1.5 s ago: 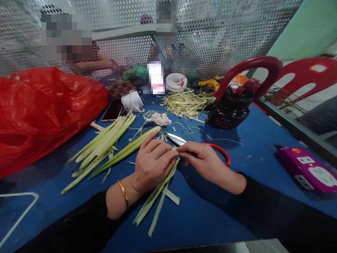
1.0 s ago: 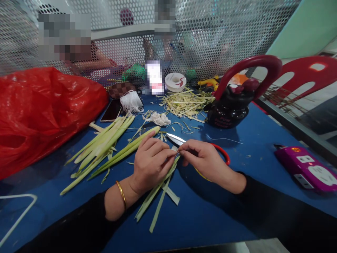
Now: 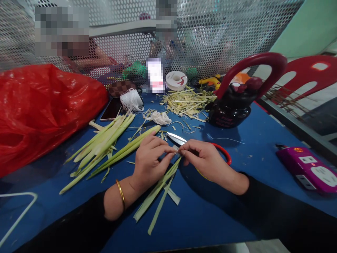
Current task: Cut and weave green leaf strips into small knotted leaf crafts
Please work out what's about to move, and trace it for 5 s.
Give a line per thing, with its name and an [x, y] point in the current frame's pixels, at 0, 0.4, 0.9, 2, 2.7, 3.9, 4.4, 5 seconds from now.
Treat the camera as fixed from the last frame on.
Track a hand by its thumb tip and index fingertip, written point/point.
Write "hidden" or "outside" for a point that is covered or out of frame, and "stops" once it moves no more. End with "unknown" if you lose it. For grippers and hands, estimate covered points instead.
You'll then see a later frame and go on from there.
right hand: [182, 151]/[179, 157] [180, 155]/[177, 157] [182, 154]/[180, 159] [183, 154]/[183, 160] [183, 155]/[183, 160] [180, 155]/[175, 155] [183, 154]/[184, 159] [186, 152]/[188, 159]

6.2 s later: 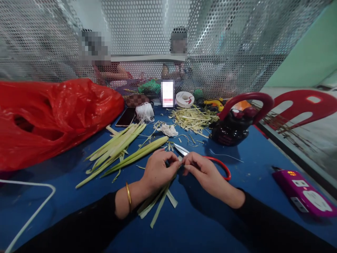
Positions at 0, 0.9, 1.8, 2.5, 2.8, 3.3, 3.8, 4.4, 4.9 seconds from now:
knotted bunch of green leaf strips: [164, 190] [163, 187] [155, 175] [154, 169] [154, 168] [155, 169] stops
scissors with red and yellow handles: [187, 153] [187, 153] [194, 161] [194, 157] [187, 167] stops
left hand: [179, 162]/[178, 167] [184, 164]/[185, 166] [170, 147]/[169, 148] [161, 139]/[161, 141] [160, 138]/[160, 142] [163, 141]/[160, 138] [165, 143]/[159, 136] [164, 142]/[160, 136] [164, 143]/[166, 141]
right hand: [186, 165]/[188, 171] [190, 165]/[192, 170] [212, 173]/[201, 163] [203, 171]/[192, 171] [207, 171]/[181, 174] [197, 173]/[185, 187] [194, 166]/[175, 175] [190, 169]/[178, 174] [195, 170]/[178, 172]

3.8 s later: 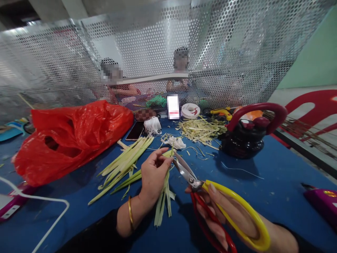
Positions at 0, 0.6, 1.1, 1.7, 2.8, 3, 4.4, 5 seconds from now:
knotted bunch of green leaf strips: [165, 186] [167, 184] [167, 186] [168, 185] [169, 163] [174, 172] [175, 166] [195, 148]
scissors with red and yellow handles: [197, 186] [197, 185] [196, 185] [198, 186] [211, 165] stops
left hand: [173, 157]/[168, 150] [173, 156]/[168, 150] [172, 157]/[174, 155] [173, 158]/[174, 156] [183, 134]/[179, 133] [181, 134]/[179, 134] [180, 134]/[180, 139] [190, 139]/[185, 135]
right hand: [206, 184]/[186, 193] [202, 187]/[188, 192] [207, 188]/[189, 190] [202, 188]/[189, 191] [178, 156]/[180, 156] [173, 154]/[181, 163] [181, 159]/[170, 156] [201, 129]/[204, 141]

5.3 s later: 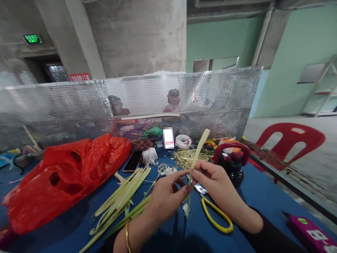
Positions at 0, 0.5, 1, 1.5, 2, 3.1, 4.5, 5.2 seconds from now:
knotted bunch of green leaf strips: [190, 177] [188, 185] [177, 187] [179, 185] [179, 195] [173, 184] [166, 185] [172, 196]
left hand: [191, 186]/[190, 172] [197, 195]/[201, 200] [178, 171]/[182, 172] [177, 169]/[181, 171] [182, 175]/[185, 179] [167, 165]/[175, 166] [172, 166]/[175, 171] [186, 176]/[185, 181]
right hand: [190, 170]/[195, 179] [188, 174]/[191, 181] [179, 186]/[181, 193] [186, 184]/[188, 186] [190, 170]/[190, 176] [175, 195]/[180, 204] [173, 205]/[166, 203] [177, 198]/[172, 203]

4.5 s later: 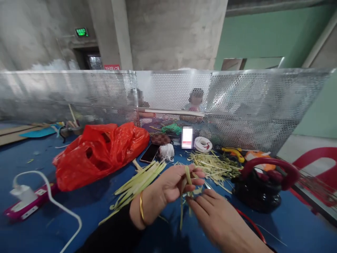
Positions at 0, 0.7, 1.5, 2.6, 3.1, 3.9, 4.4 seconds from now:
knotted bunch of green leaf strips: [187, 184] [196, 197] [200, 182] [206, 196] [205, 196] [208, 198] [211, 203]
left hand: [196, 166]/[199, 172] [213, 181]/[211, 185] [198, 169]/[203, 171] [216, 190]/[217, 202] [212, 186]/[213, 195] [220, 191]/[218, 207] [215, 212]/[216, 214]
right hand: [195, 206]/[186, 202] [202, 202]/[196, 205] [205, 176]/[202, 183] [220, 170]/[214, 169] [209, 182]/[207, 180] [214, 183]/[215, 188] [209, 209]/[214, 201]

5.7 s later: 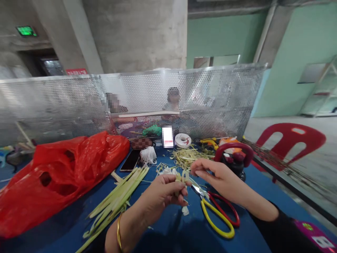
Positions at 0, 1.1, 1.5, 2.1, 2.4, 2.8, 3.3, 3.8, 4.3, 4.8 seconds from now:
knotted bunch of green leaf strips: [183, 179] [188, 184] [188, 187] [186, 186] [186, 187] [184, 188] [184, 194] [192, 199] [193, 199] [189, 193]
left hand: [188, 184]/[190, 186] [192, 193]/[190, 196] [191, 193]/[190, 195] [192, 194]/[192, 195] [193, 196]/[192, 198] [193, 195]/[191, 199] [194, 207]/[194, 210] [205, 219]/[200, 225] [198, 219]/[203, 220] [192, 202]/[198, 202]
right hand: [196, 172]/[192, 173] [205, 162]/[201, 155] [196, 172]/[189, 173] [189, 176]/[189, 180] [186, 179]/[188, 184] [184, 181]/[181, 184] [186, 189]/[183, 196] [191, 170]/[193, 175] [200, 161]/[198, 163] [194, 177]/[190, 179]

